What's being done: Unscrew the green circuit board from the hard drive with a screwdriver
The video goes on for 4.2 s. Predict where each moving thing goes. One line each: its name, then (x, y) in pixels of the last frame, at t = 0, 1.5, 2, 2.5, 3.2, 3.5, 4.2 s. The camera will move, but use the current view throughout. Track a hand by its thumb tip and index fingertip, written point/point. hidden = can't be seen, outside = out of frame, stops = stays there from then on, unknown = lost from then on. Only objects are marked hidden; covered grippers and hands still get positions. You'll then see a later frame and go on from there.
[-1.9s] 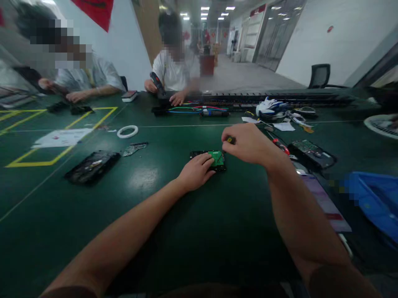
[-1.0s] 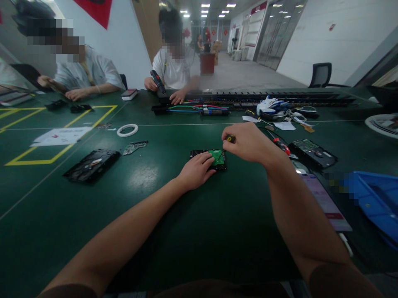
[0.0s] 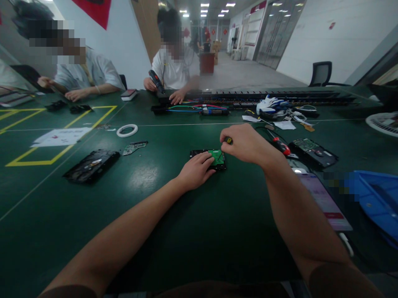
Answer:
right hand: (225, 143)/(222, 145) (214, 141)/(221, 144) (223, 146)/(217, 142) (226, 141)/(219, 136) (222, 139)/(218, 141) stops

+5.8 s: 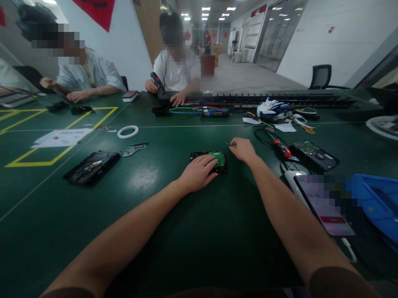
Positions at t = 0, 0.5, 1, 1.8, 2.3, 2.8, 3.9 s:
right hand: (231, 147)/(232, 145) (229, 146)/(230, 145) (230, 145)/(230, 145) (231, 146)/(231, 146) (232, 149)/(232, 150) (230, 158)/(229, 159) (223, 162)/(223, 163)

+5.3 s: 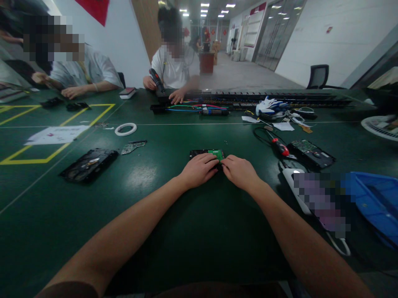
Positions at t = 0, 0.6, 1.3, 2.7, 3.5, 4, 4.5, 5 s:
black and yellow screwdriver: hidden hidden (246, 141) (239, 146) (230, 141) (228, 140) (227, 142) (227, 144)
right hand: (224, 164)/(221, 164) (224, 164)/(222, 162) (240, 146)/(251, 132) (235, 150)/(242, 137) (228, 143)/(227, 132) (228, 143)/(225, 136) (233, 141)/(224, 135) (227, 139)/(224, 140)

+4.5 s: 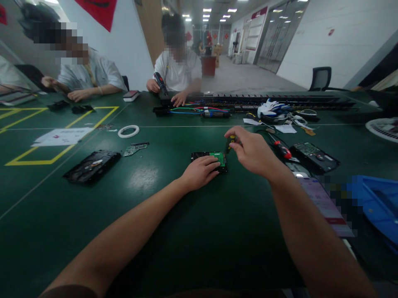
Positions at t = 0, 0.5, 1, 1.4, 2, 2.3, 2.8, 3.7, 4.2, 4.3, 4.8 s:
left hand: (219, 173)/(221, 165) (219, 172)/(221, 164) (219, 172)/(222, 164) (219, 172)/(222, 164) (218, 173)/(221, 164) (217, 172)/(221, 165) (215, 172)/(220, 164) (210, 174)/(216, 166) (215, 174)/(217, 167) stops
right hand: (235, 143)/(226, 138) (229, 142)/(226, 142) (232, 148)/(234, 139) (232, 150)/(233, 135) (231, 152)/(234, 135) (231, 152)/(234, 135) (230, 152)/(232, 136) (225, 154)/(228, 136) (225, 153)/(227, 136) (224, 154)/(228, 138) (228, 154)/(230, 137)

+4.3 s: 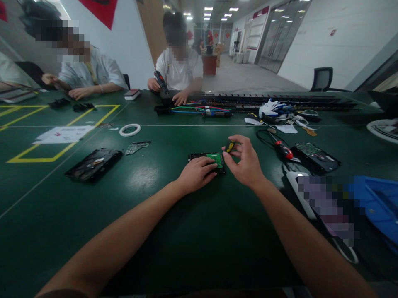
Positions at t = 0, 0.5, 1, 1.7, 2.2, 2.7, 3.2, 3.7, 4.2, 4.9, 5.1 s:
right hand: (226, 154)/(230, 138) (230, 154)/(233, 137) (231, 153)/(231, 137) (229, 151)/(228, 138) (229, 149)/(228, 136) (229, 147)/(226, 136) stops

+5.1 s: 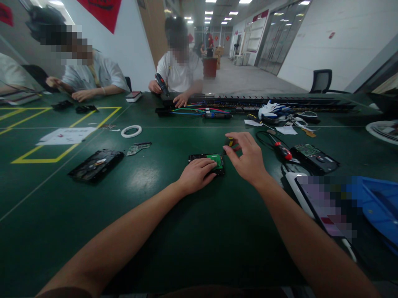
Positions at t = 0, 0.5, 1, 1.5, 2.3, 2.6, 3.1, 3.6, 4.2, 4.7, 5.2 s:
black and yellow screwdriver: (230, 144) (228, 146) (223, 145) (226, 144) (221, 143) stops
right hand: (228, 147)/(225, 137) (226, 144)/(227, 141) (220, 142)/(222, 141) (225, 141)/(224, 139) (222, 139)/(218, 137) stops

